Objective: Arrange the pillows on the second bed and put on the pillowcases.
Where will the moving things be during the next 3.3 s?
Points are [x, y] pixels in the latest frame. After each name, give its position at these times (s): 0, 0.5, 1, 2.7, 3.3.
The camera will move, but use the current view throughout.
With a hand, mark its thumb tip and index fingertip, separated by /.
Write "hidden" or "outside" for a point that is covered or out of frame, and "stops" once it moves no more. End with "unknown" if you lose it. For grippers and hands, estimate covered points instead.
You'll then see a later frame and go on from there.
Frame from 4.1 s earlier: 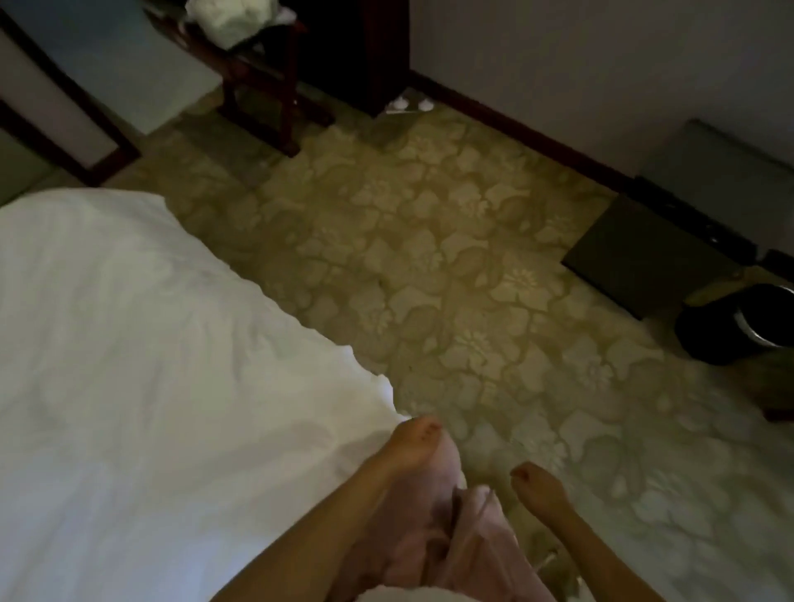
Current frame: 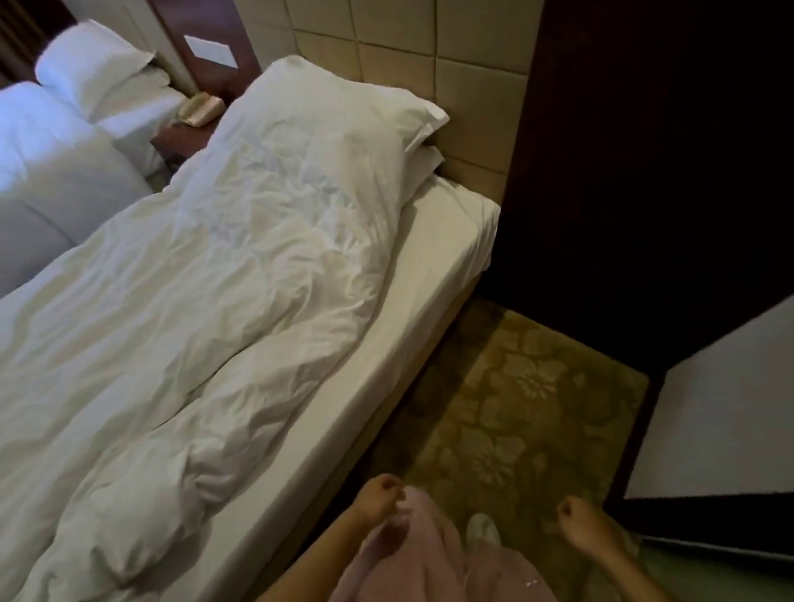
white duvet: [174, 329] [174, 329] [234, 296] [199, 254] [215, 260]
left hand: [396, 489]/[402, 490] [393, 356]/[401, 355] [328, 301]/[338, 319] [358, 201]/[343, 232] [352, 144]/[349, 155]
right hand: [563, 498]/[552, 497] [481, 348]/[489, 346] [404, 213]/[410, 207] [308, 34]/[303, 44] [317, 57]/[305, 60]

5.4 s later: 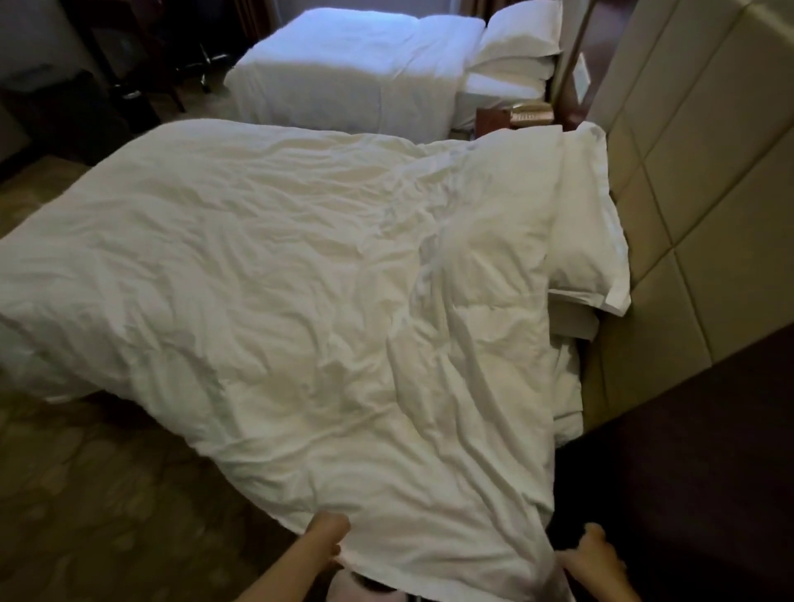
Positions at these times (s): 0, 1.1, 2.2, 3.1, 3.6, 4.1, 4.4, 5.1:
white duvet: [298, 292] [355, 221] [284, 203] [299, 269] [297, 280] [296, 268] [305, 274] [288, 254]
left hand: [346, 524]/[344, 519] [431, 308]/[435, 308] [319, 327]/[318, 324] [315, 379]/[313, 384] [301, 352]/[296, 344] [297, 312]/[299, 322] [302, 315]/[303, 327] [261, 283]/[266, 293]
right hand: [553, 542]/[598, 525] [516, 271]/[531, 284] [417, 286]/[441, 275] [329, 388]/[363, 408] [396, 389]/[404, 387] [413, 340]/[413, 350] [426, 334]/[410, 347] [392, 311]/[380, 314]

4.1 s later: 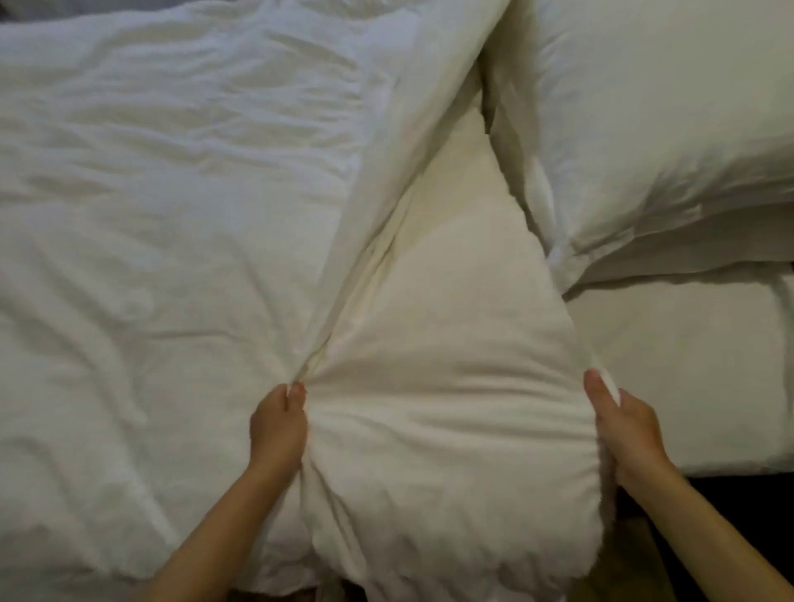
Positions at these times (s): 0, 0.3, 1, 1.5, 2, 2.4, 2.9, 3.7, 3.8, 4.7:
white duvet: [248, 285] [271, 288] [215, 257] [152, 290] [148, 305] [243, 269] [283, 262] [270, 285] [271, 289] [273, 305]
left hand: [287, 383]/[300, 399] [300, 381]/[306, 397] [174, 360]/[198, 371] [199, 449]/[211, 467] [207, 485]/[200, 482] [276, 337]/[275, 343] [285, 368]/[287, 371] [320, 413]/[308, 424] [296, 426]/[283, 435] [260, 410]/[258, 433]
right hand: [582, 371]/[572, 386] [578, 342]/[538, 371] [502, 319]/[472, 330] [451, 319]/[451, 338] [477, 370]/[482, 386] [414, 318]/[420, 325] [626, 251]/[667, 279] [566, 333]/[552, 362] [577, 386]/[562, 410] [570, 539]/[562, 495]

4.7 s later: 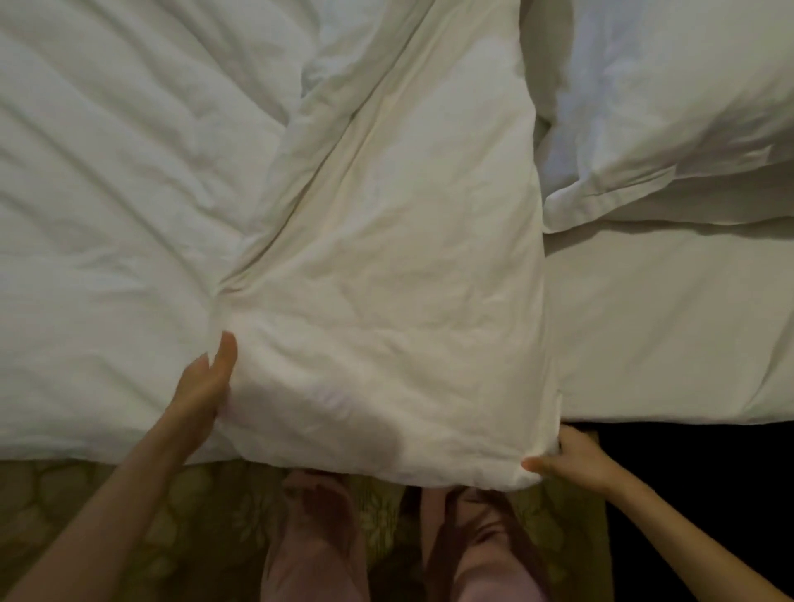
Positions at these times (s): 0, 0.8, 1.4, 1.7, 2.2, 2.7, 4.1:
white duvet: [248, 217] [223, 207] [186, 203] [150, 194] outside outside outside
left hand: [235, 329]/[237, 346] [264, 294]/[244, 289] [232, 263]/[235, 282] [216, 285]/[222, 317] outside outside outside
right hand: [517, 464]/[520, 425] [542, 247]/[546, 258] [565, 233]/[581, 236] [401, 204]/[406, 189] outside/[3, 309] outside outside

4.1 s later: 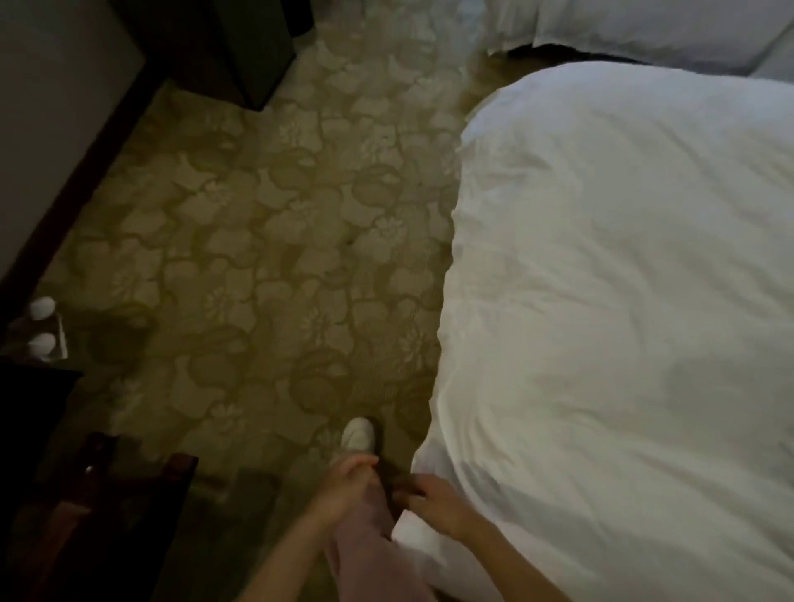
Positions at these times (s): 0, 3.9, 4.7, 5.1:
white duvet: [633, 323] [633, 323] outside outside
left hand: [379, 456]/[377, 462] outside outside outside
right hand: [395, 489]/[390, 489] outside outside outside

